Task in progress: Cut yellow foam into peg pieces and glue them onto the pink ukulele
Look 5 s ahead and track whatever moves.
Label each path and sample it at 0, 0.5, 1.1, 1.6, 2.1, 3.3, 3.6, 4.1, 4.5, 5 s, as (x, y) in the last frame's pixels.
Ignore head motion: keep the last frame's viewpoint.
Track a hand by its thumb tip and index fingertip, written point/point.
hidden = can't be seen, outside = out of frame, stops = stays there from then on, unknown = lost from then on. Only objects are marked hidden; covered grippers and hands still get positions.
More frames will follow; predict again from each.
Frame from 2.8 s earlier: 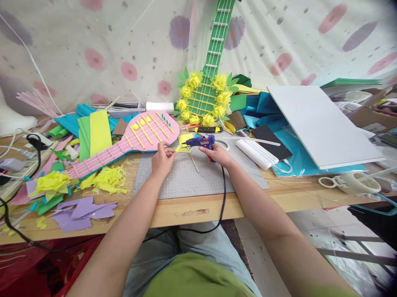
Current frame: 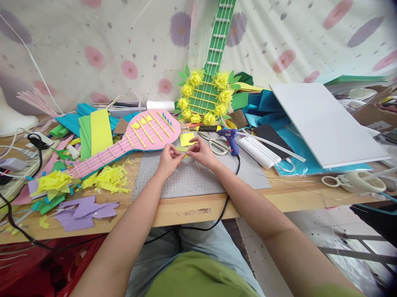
white-handled scissors: (214, 144) (214, 144) (214, 144) (214, 144) (214, 144) (208, 144) (208, 145) (201, 146) (193, 155) (194, 156)
small yellow foam peg piece: (184, 154) (185, 154) (184, 151) (186, 151) (178, 148) (173, 148) (175, 148) (171, 147) (173, 148) (175, 150)
left hand: (186, 155)/(175, 150) (184, 154)/(172, 151) (182, 152)/(170, 150) (186, 152)/(176, 148) (177, 150)/(172, 147) (173, 148)/(167, 145) (174, 149)/(168, 145) (172, 148)/(170, 144) (174, 148)/(171, 148) (177, 150)/(174, 149)
right hand: (185, 153)/(189, 144) (186, 152)/(190, 143) (190, 149)/(192, 147) (188, 149)/(189, 151) (202, 144)/(204, 147) (208, 149)/(212, 144) (210, 150)/(214, 148) (198, 155)/(203, 146) (191, 165)/(195, 157) (192, 166)/(197, 160)

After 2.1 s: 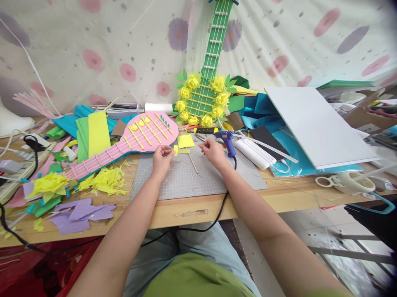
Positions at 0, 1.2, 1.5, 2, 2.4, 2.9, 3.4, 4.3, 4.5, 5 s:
white-handled scissors: (202, 139) (205, 146) (206, 146) (198, 147) (191, 156) (191, 157) (191, 158) (195, 151) (193, 155) (193, 155)
small yellow foam peg piece: (176, 150) (171, 149) (173, 149) (169, 149) (171, 150) (173, 152) (173, 152) (165, 147) (167, 149) (171, 151)
left hand: (175, 151)/(170, 149) (171, 150)/(165, 147) (172, 150)/(166, 147) (170, 149)/(167, 146) (172, 150)/(169, 150) (174, 152)/(171, 151) (175, 152)/(172, 152) (167, 148)/(164, 147) (169, 149)/(167, 148) (172, 151)/(169, 150)
right hand: (199, 145)/(202, 149) (205, 151)/(210, 146) (207, 152)/(211, 149) (195, 156)/(200, 147) (189, 166)/(192, 159) (189, 168)/(194, 161) (189, 167)/(194, 162) (193, 157)/(198, 151) (192, 162)/(195, 154) (194, 162)/(197, 154)

